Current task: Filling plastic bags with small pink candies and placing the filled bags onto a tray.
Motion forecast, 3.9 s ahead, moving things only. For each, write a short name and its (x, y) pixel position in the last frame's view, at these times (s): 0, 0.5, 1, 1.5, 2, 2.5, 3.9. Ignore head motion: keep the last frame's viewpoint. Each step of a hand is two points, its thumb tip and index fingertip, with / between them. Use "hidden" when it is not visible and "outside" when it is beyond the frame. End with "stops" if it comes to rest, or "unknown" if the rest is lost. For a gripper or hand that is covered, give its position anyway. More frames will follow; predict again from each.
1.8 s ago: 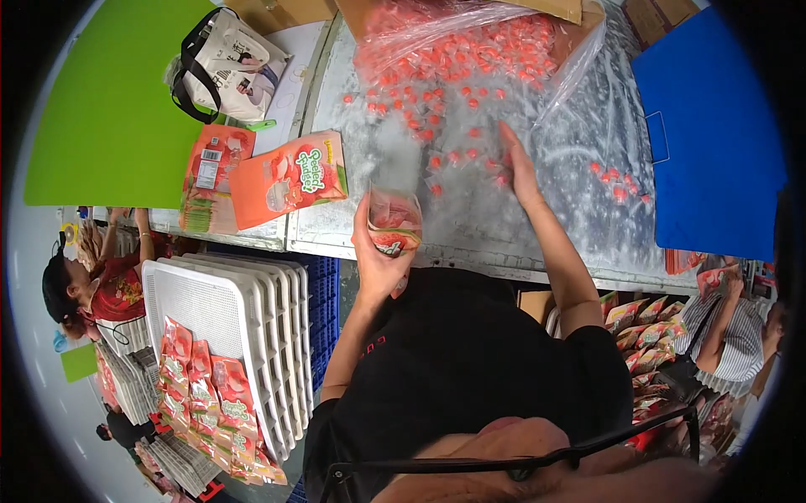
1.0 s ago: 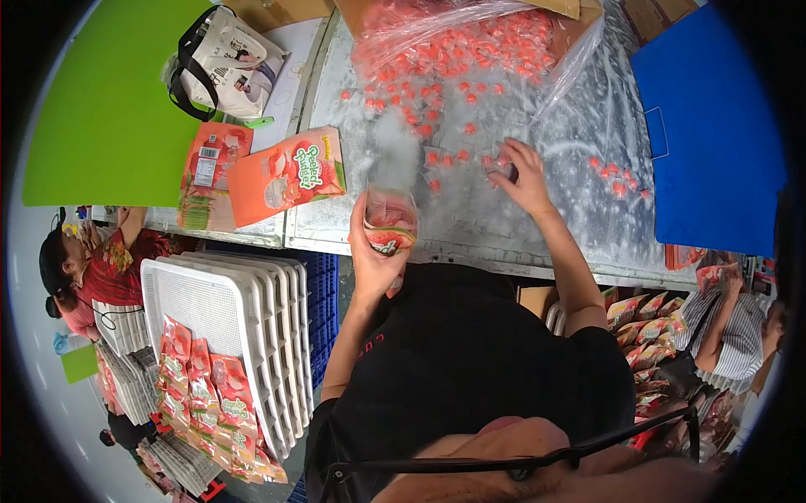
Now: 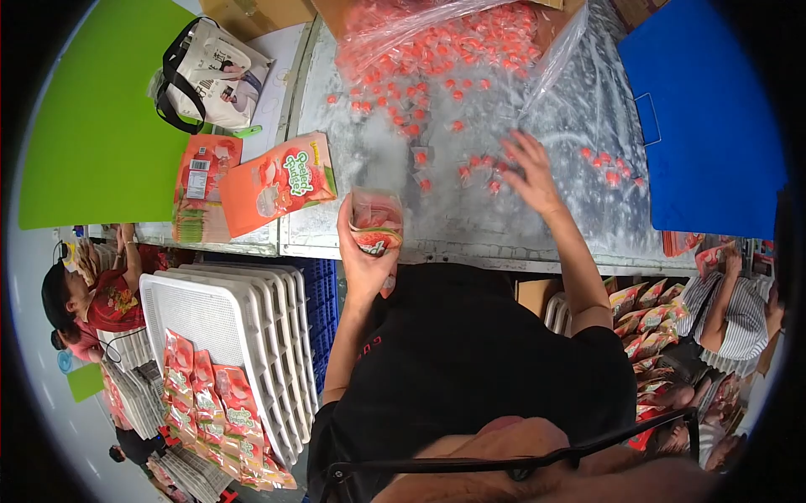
red Peeled Fudge pouch: (375, 224) (393, 248) (402, 262) (407, 231) (410, 219) (380, 222) (403, 225)
handful of pink candies: (485, 171) (480, 184) (461, 204) (455, 199) (402, 203) hidden hidden
left hand: (394, 243)/(348, 198) (419, 259)/(362, 207) (426, 273)/(367, 221) (434, 250)/(386, 197) (428, 236)/(372, 190) (428, 260)/(341, 209) (377, 359)/(380, 355)
right hand: (506, 169)/(505, 141) (475, 190)/(470, 179) (456, 210)/(449, 200) (442, 198)/(435, 187) (407, 188)/(388, 185) (424, 241)/(410, 230) (426, 201)/(424, 200)

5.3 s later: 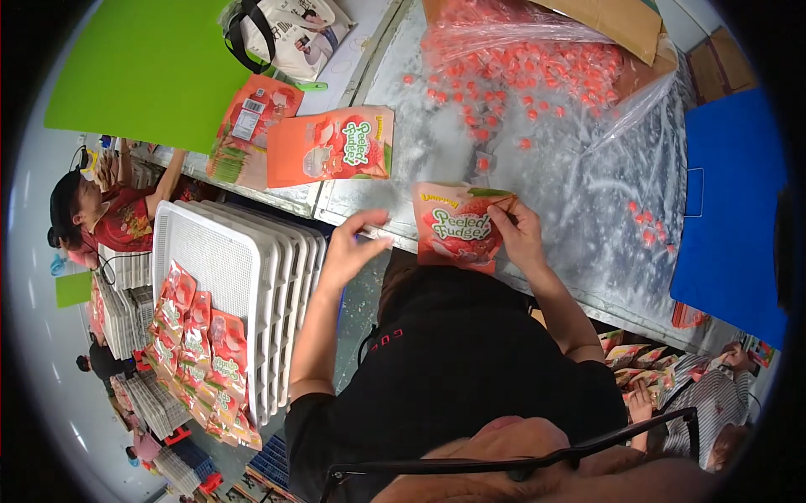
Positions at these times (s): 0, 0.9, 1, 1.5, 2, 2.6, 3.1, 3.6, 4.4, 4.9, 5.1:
red Peeled Fudge pouch: (458, 226) (449, 214) (448, 213) (443, 207) (426, 204) (389, 230) (199, 324) (187, 324) (202, 307) stops
red Peeled Fudge pouch: (330, 146) (330, 146) (330, 146) (330, 146) (330, 146) (330, 146) (330, 146) (330, 146) (328, 145) (378, 176) (386, 185)
left hand: (390, 242)/(383, 217) (446, 196)/(454, 187) (442, 194)/(454, 185) (425, 183)/(400, 156) (465, 229)/(443, 181) (371, 186)/(383, 186) (189, 334)/(182, 348) (196, 307)/(184, 315) (385, 152)/(373, 148) (420, 191)/(406, 202) (422, 191)/(410, 202)
right hand: (490, 208)/(486, 204) (468, 196)/(466, 186) (468, 193)/(465, 181) (465, 181)/(458, 173) (452, 175)/(447, 170) (430, 174)/(426, 168) (467, 161)/(460, 159) (479, 166)/(485, 133) (498, 166)/(503, 134) (428, 209)/(419, 183) (428, 223)/(423, 201)

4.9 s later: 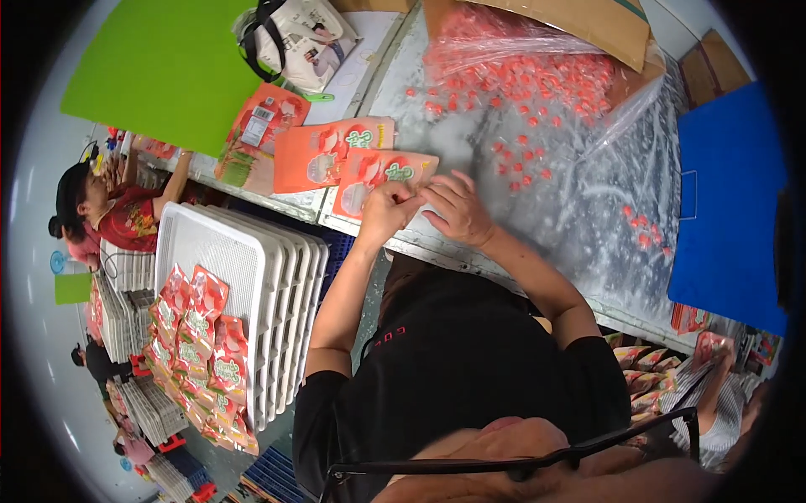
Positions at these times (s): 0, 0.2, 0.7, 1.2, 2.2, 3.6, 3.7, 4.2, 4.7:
red Peeled Fudge pouch: (382, 182) (389, 192) (441, 225) (430, 230) (441, 205) (400, 199) (396, 199) stops
left hand: (421, 197)/(408, 207) (423, 196)/(412, 207) (444, 244)/(441, 186) (432, 249)/(447, 190) (448, 228)/(452, 174) (417, 216)/(391, 172) (409, 220)/(385, 176) stops
right hand: (429, 214)/(421, 189) (429, 227)/(424, 206) (435, 256)/(427, 235) (486, 184)/(501, 156) (504, 161)/(498, 163) (508, 161)/(505, 142) (532, 162)/(526, 146) (502, 186)/(506, 157) (505, 171)/(503, 144)

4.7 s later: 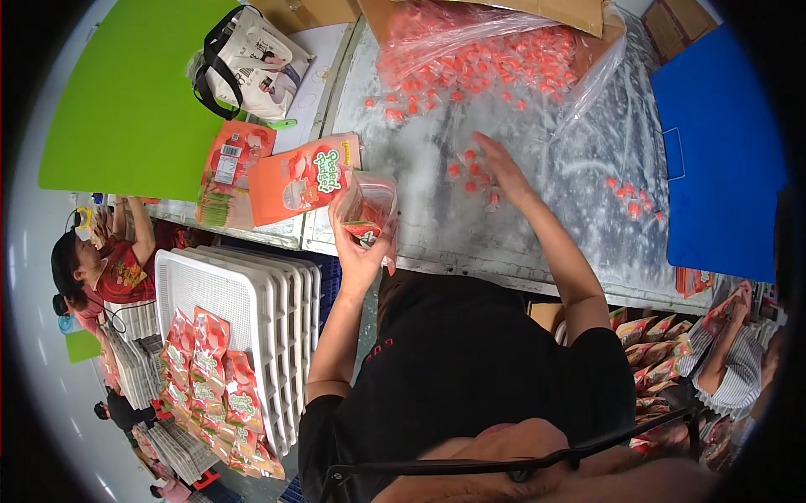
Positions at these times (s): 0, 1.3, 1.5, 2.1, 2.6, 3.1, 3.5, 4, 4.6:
red Peeled Fudge pouch: (368, 214) (382, 199) (364, 208) (374, 212) (382, 218) (386, 216) (413, 206) (441, 197) (428, 195)
left hand: (384, 233)/(353, 196) (398, 222)/(363, 181) (380, 230)/(345, 193) (388, 234)/(358, 192) (395, 237)/(365, 194) (396, 237)/(370, 193) (428, 226)/(395, 182) (453, 223)/(418, 173) (464, 231)/(401, 178)
right hand: (478, 166)/(472, 139) (402, 129)/(402, 111) (393, 123)/(395, 103) (506, 144)/(491, 133) (485, 169)/(479, 154) (448, 204)/(440, 181) (474, 183)/(475, 176) (465, 160)/(455, 154) (450, 225)/(446, 208)

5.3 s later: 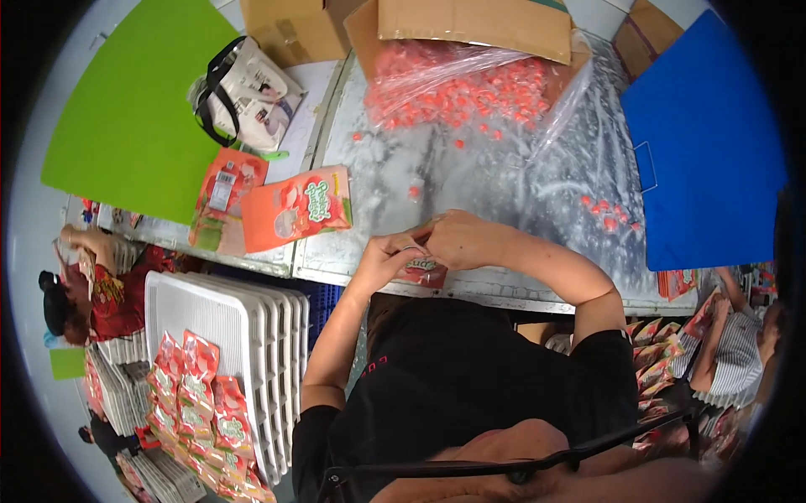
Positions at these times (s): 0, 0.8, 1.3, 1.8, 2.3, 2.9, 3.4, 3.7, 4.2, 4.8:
red Peeled Fudge pouch: (422, 260) (419, 252) (425, 258) (426, 250) (425, 255) (397, 230) (186, 315) (184, 358) (173, 366) (165, 361)
left hand: (417, 258)/(423, 253) (386, 233)/(390, 225) (393, 237)/(403, 225) (402, 232)/(402, 214) (386, 227)/(394, 222) (367, 211)/(374, 205) (172, 335)/(186, 325) (197, 327)/(175, 327) (192, 360)/(177, 366) (299, 222)/(286, 217)
right hand: (431, 257)/(437, 254) (697, 191)/(680, 150) (443, 233)/(442, 227) (435, 228)/(433, 221) (429, 232)/(427, 235) (419, 188)/(412, 181) (411, 181)/(402, 180) (427, 199)/(423, 200) (442, 208)/(438, 209) (500, 84)/(512, 78)

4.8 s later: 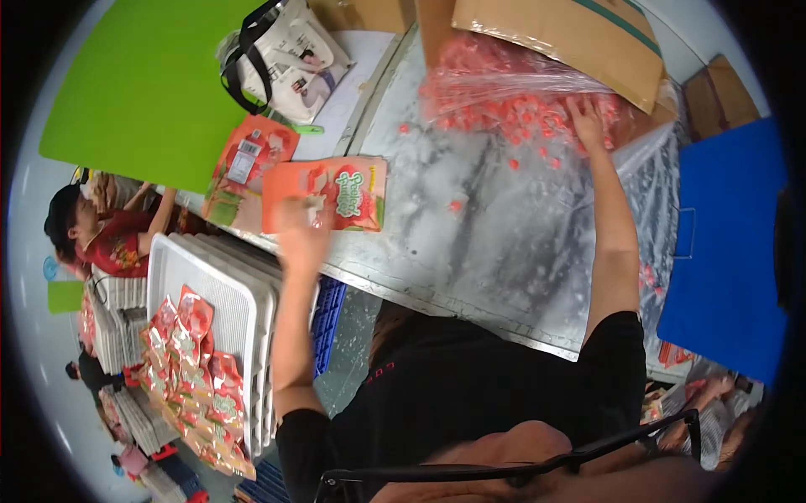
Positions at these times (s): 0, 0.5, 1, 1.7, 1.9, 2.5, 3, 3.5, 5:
red Peeled Fudge pouch: (326, 194) (318, 194) (367, 256) (368, 269) (373, 290) (399, 302) (374, 292) (359, 261) (357, 238)
left hand: (324, 212)/(310, 204) (364, 197)/(361, 198) (404, 248)/(398, 253) (405, 255)/(399, 264) (421, 267)/(411, 274) (407, 325)/(412, 258) (374, 303)/(365, 257) (354, 249)/(355, 217) (372, 257)/(335, 207)
right hand: (567, 101)/(580, 97) (505, 145)/(517, 120) (421, 268)/(412, 248) (421, 298)/(412, 280) (408, 321)/(405, 299) (410, 328)/(405, 321) (405, 199)/(397, 173) (387, 198)/(383, 171) (513, 242)/(518, 219)

